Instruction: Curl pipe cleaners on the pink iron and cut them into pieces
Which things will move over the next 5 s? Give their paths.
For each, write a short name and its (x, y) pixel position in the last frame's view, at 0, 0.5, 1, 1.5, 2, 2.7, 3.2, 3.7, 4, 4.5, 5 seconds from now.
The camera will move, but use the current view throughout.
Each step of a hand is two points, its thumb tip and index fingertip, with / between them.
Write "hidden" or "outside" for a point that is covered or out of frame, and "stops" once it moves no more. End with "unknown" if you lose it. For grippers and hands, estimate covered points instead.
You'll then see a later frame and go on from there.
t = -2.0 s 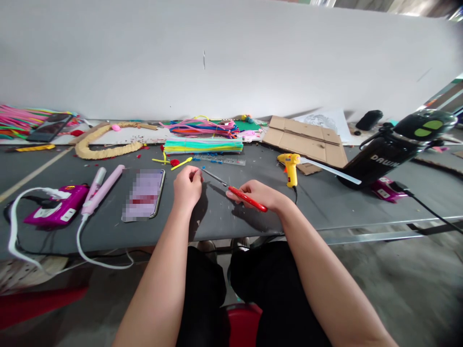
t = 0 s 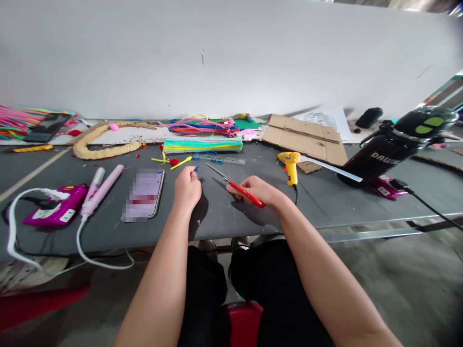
short blue pipe cleaner piece: (197, 168) (201, 168) (206, 168) stops
left hand: (195, 173)/(200, 170) (200, 170)/(203, 174) (204, 170)/(208, 175) (205, 171)/(209, 175) (205, 172)/(208, 175) (206, 172)/(209, 175) (207, 172)/(209, 176) (202, 172)/(205, 178) (199, 170)/(202, 172) (201, 169)/(205, 175) (203, 168)/(206, 175)

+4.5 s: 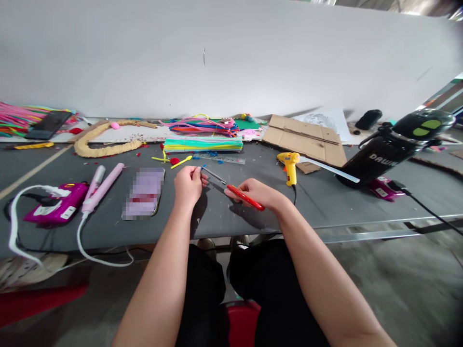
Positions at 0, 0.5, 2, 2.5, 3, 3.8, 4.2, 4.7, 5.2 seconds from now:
scissors with red and yellow handles: (231, 188) (231, 188) (230, 186) (234, 186) (230, 188) (224, 187) stops
right hand: (226, 196)/(244, 204) (227, 196)/(245, 203) (225, 195)/(248, 200) (228, 193)/(246, 203) (225, 194)/(242, 205) (218, 193)/(236, 206) (215, 193)/(233, 206) (215, 195)/(236, 204) (216, 190)/(233, 204)

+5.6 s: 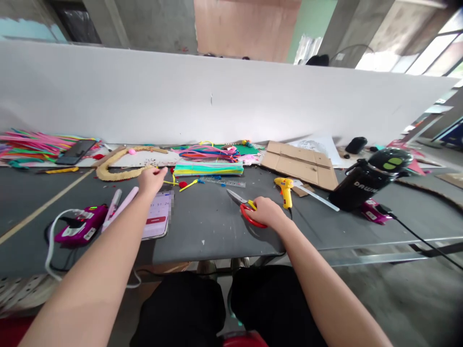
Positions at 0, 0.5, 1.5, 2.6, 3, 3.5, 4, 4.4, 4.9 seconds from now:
scissors with red and yellow handles: (245, 206) (235, 209) stops
long blue pipe cleaner: hidden hidden hidden (236, 143) (244, 140) (214, 111) (192, 176) (224, 185) (195, 199)
left hand: (166, 173)/(165, 176) (196, 175)/(196, 182) (225, 191)/(226, 195) (224, 153)/(226, 154) (222, 154)/(223, 155) (220, 154)/(222, 152) (222, 162)/(224, 163) (222, 188)/(222, 197) (238, 197)/(239, 197)
right hand: (243, 210)/(254, 212) (243, 216)/(241, 207) (239, 156)/(238, 152) (247, 140)/(251, 139) (269, 132)/(274, 135) (272, 128)/(277, 130) (235, 151)/(240, 150) (240, 169)/(247, 167) (245, 197)/(244, 196)

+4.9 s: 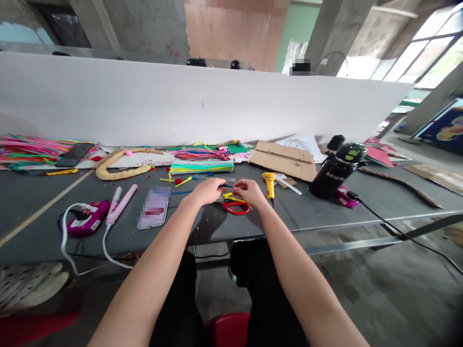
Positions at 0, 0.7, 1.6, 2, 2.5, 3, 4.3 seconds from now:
long blue pipe cleaner: (190, 192) (199, 172) (201, 172) (189, 179) (151, 203) (158, 208) (165, 205)
left hand: (228, 188)/(229, 189) (233, 174)/(233, 175) (232, 172)/(234, 174) (225, 172)/(226, 175) (189, 186)/(191, 187) (197, 180)/(197, 181) (206, 188)/(205, 190)
right hand: (234, 189)/(233, 188) (237, 175)/(233, 175) (237, 172)/(235, 171) (240, 202)/(237, 198) (237, 212)/(239, 207) (222, 210)/(236, 211) (218, 210)/(235, 213)

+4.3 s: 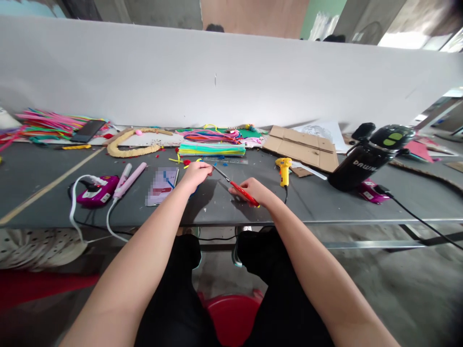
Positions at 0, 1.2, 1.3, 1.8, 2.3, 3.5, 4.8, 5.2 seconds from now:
long blue pipe cleaner: (171, 184) (219, 164) (215, 165) (196, 194) (199, 190) (215, 164) hidden (215, 165)
right hand: (227, 192)/(245, 197) (229, 184)/(243, 191) (229, 183)/(242, 191) (229, 180)/(242, 193) (229, 180)/(242, 194) (229, 181)/(243, 193) stops

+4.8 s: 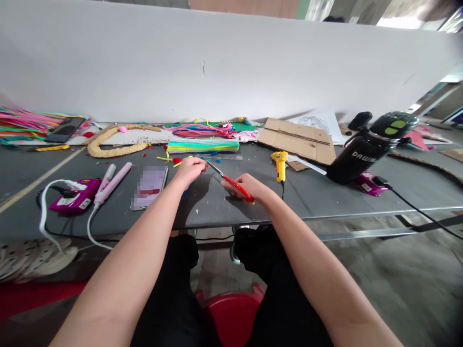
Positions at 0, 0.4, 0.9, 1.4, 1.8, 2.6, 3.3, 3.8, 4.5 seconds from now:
long blue pipe cleaner: hidden (206, 162) (207, 164) (204, 160) (187, 192) (188, 192) (188, 192) (187, 196) (184, 202)

